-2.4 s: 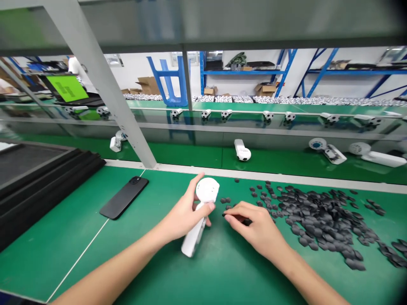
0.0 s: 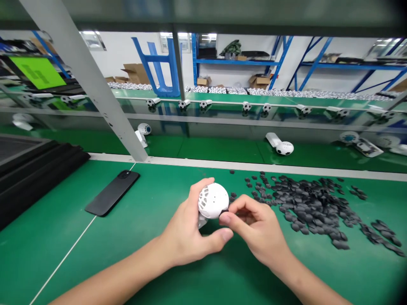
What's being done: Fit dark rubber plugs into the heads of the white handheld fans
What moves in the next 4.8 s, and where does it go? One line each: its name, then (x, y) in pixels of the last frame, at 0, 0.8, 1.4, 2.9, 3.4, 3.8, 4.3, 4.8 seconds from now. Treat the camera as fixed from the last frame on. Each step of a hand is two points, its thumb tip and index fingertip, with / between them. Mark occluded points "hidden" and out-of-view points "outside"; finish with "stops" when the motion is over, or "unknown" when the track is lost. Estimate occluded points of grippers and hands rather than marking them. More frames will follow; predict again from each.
white handheld fan: (212, 203) (199, 199) (190, 191) (210, 196) (196, 190) (193, 188) (206, 185) (212, 190)
dark rubber plug: hidden hidden (225, 198) (217, 218) hidden hidden hidden hidden
dark rubber plug: hidden hidden hidden hidden hidden (226, 197) (219, 212) (218, 218)
left hand: (227, 228)/(213, 181) (210, 205)/(209, 188) (207, 204)/(197, 174) (228, 229)/(217, 192) (206, 201)/(204, 184) (204, 195)/(201, 179) (212, 218)/(212, 197) (226, 235)/(222, 206)
right hand: (220, 215)/(228, 221) (232, 193)/(224, 190) (226, 197)/(225, 205) (214, 218)/(236, 228) (236, 194)/(230, 196) (226, 197)/(225, 197) (222, 215)/(218, 212) (215, 221)/(222, 226)

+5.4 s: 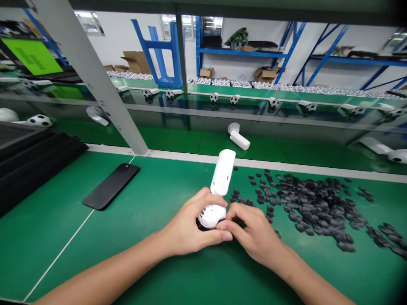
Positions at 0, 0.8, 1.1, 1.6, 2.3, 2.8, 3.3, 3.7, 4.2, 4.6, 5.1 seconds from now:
white handheld fan: (218, 189) (196, 171) (216, 184) (233, 198) (261, 170) (222, 126) (245, 130) stops
dark rubber plug: hidden (236, 187) (225, 202) hidden hidden hidden hidden hidden hidden hidden hidden
dark rubber plug: hidden hidden hidden hidden hidden hidden hidden hidden hidden (256, 205) (235, 200)
left hand: (228, 235)/(226, 211) (212, 206)/(203, 170) (218, 215)/(217, 190) (220, 221)/(224, 196) (210, 181)/(206, 176) (202, 138)/(192, 137) (201, 154)/(196, 145) (236, 216)/(245, 199) (237, 223)/(245, 210) (233, 214)/(240, 202) (234, 203)/(233, 205)
right hand: (223, 219)/(229, 229) (240, 187)/(236, 189) (227, 205)/(228, 209) (221, 214)/(224, 213) (257, 182)/(245, 189) (273, 173)/(265, 166) (243, 180)/(255, 168) (248, 180)/(248, 168) (256, 195)/(254, 198) (258, 205)/(256, 206) (240, 202)/(232, 203)

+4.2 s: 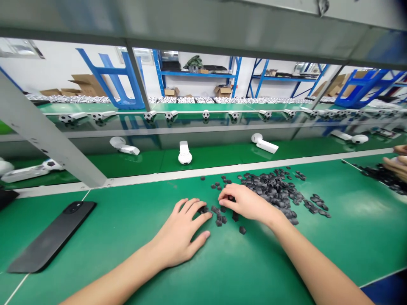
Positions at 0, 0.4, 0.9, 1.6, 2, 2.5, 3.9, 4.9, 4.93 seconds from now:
white handheld fan: (124, 147) (124, 147) (124, 147) (124, 147) (124, 147) (124, 147) hidden (280, 237) (277, 239)
dark rubber plug: hidden (223, 210) (199, 210) (202, 222) (204, 221) (199, 209) hidden hidden hidden
left hand: (207, 233)/(213, 217) (202, 225)/(208, 211) (198, 214)/(199, 216) (200, 223)/(198, 231) (201, 223)/(199, 230) (196, 213)/(197, 219) unknown
right hand: (220, 200)/(220, 204) (223, 209)/(223, 210) (202, 212)/(198, 215) (206, 222)/(206, 226) (211, 221)/(211, 225) (205, 209)/(204, 215) (217, 195)/(218, 196) (254, 179)/(248, 186) (253, 180)/(247, 186)

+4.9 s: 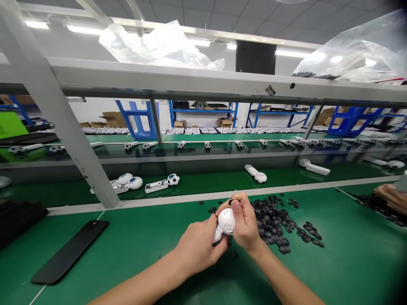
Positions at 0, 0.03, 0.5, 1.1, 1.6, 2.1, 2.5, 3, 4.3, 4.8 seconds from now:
white handheld fan: (224, 225) (223, 226) (166, 249) (169, 257) (158, 229) (151, 227) (146, 231) (146, 228) (156, 219) (135, 216)
dark rubber plug: (231, 202) (230, 202) (220, 211) (207, 222) (188, 231) (192, 234) hidden hidden hidden hidden
dark rubber plug: hidden hidden hidden hidden hidden hidden hidden (198, 237) (187, 247) hidden
left hand: (224, 237)/(222, 226) (224, 238)/(221, 225) (186, 246)/(195, 232) (205, 264)/(205, 253) (187, 222)/(187, 216) (193, 231)/(189, 220) (186, 229)/(184, 223) (175, 221)/(178, 225) (190, 252)/(186, 221) (165, 226)/(169, 219)
right hand: (234, 201)/(231, 207) (234, 202)/(230, 207) (215, 227)/(209, 232) (209, 221)/(206, 228) (190, 232)/(189, 237) (194, 231)/(199, 238) (202, 241)/(200, 241) (201, 235)/(200, 242) (188, 243)/(196, 250) (198, 229)/(194, 228)

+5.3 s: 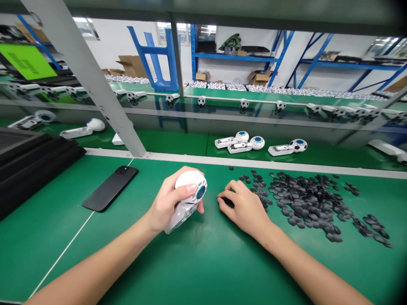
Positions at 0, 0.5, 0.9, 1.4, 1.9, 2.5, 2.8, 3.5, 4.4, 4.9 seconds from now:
white handheld fan: (188, 197) (204, 196) (204, 197) (206, 199) (205, 198) (195, 189) (191, 188) (197, 180) (209, 185) (212, 185)
dark rubber plug: hidden (229, 191) (224, 209) (220, 218) (217, 218) hidden hidden hidden hidden hidden
dark rubber plug: hidden hidden hidden hidden hidden hidden hidden (231, 197) (220, 214) (219, 212)
left hand: (198, 187)/(202, 177) (216, 214)/(212, 186) (219, 217)/(213, 189) (215, 225)/(215, 195) (231, 231)/(216, 196) (208, 198)/(206, 183) (203, 191)/(202, 179) (213, 206)/(207, 185) (225, 231)/(225, 200) (226, 220)/(224, 202)
right hand: (221, 198)/(220, 199) (234, 190)/(228, 193) (228, 208)/(228, 213) (219, 220)/(226, 224) (217, 219)/(228, 228) (238, 191)/(232, 191) (233, 193)/(229, 190) (230, 196)/(230, 198) (217, 217)/(223, 221) (223, 207)/(228, 218)

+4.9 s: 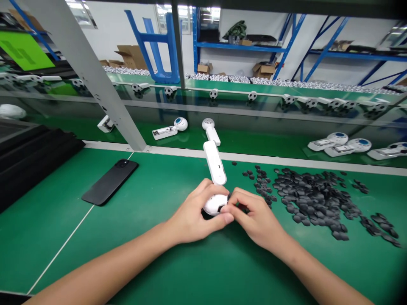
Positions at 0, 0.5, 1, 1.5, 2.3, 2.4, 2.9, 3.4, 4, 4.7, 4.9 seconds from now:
white handheld fan: (216, 180) (205, 179) (205, 173) (220, 184) (203, 135) (195, 118) (215, 125) stops
white handheld fan: (170, 129) (170, 129) (170, 129) (170, 129) (170, 129) (170, 129) (170, 129) (247, 133) (204, 189) (201, 204) (206, 219)
dark rubber plug: hidden hidden (226, 197) (221, 205) hidden hidden hidden hidden hidden hidden hidden
dark rubber plug: hidden hidden hidden hidden hidden hidden hidden (264, 172) (241, 187) (229, 199) (220, 206)
left hand: (229, 216)/(227, 198) (214, 198)/(214, 182) (218, 202)/(215, 180) (219, 214)/(224, 190) (197, 149)/(194, 148) (190, 136)/(187, 136) (219, 128)/(216, 124) (237, 144)/(230, 139) (210, 183)/(212, 181) (206, 176)/(210, 181) (217, 184)/(210, 177)
right hand: (226, 203)/(231, 215) (227, 197)/(224, 195) (229, 196)/(224, 199) (219, 206)/(226, 211) (245, 184)/(238, 190) (240, 190)/(235, 191) (235, 191)/(230, 194) (265, 173)/(266, 178) (244, 190)/(245, 194) (233, 201)/(235, 205) (225, 208)/(226, 212)

